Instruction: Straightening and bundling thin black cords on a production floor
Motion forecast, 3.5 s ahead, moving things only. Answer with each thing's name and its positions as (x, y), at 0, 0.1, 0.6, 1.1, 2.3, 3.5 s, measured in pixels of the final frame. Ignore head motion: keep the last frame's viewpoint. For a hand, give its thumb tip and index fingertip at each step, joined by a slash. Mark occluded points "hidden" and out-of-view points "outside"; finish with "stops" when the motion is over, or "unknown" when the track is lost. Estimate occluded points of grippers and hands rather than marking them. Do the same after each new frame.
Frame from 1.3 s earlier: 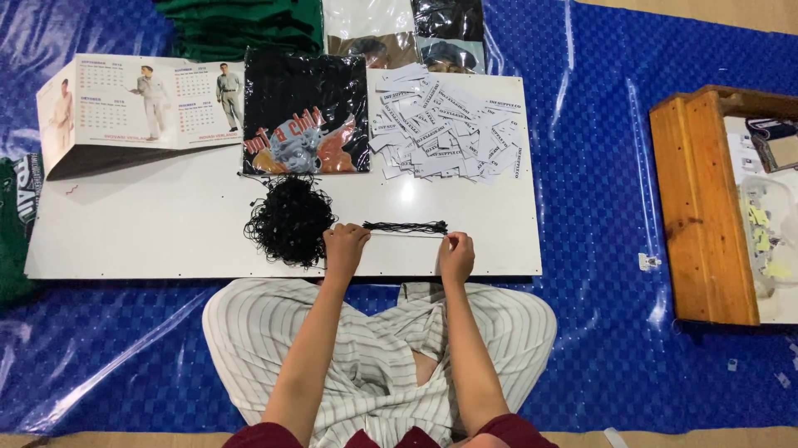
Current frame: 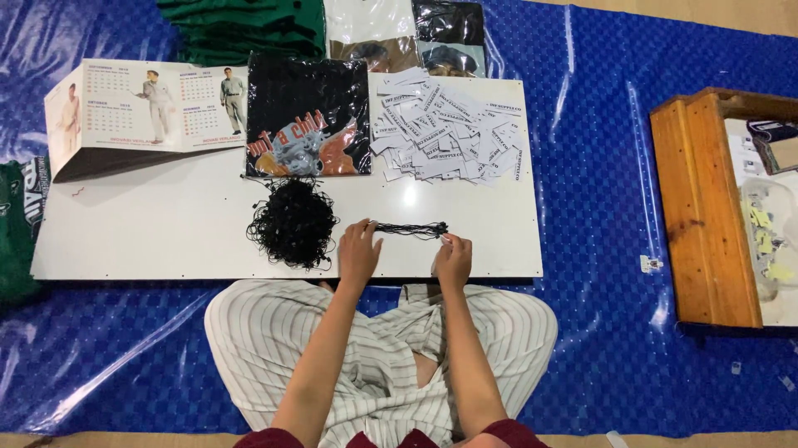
left hand: (381, 239)/(375, 223) (394, 245)/(385, 221) (401, 252)/(386, 224) (394, 251)/(380, 220) (317, 248)/(315, 241) (382, 268)/(378, 267)
right hand: (446, 246)/(444, 240) (440, 247)/(436, 240) (443, 245)/(438, 236) (447, 250)/(444, 236) (446, 253)/(445, 241) (394, 268)/(394, 259)

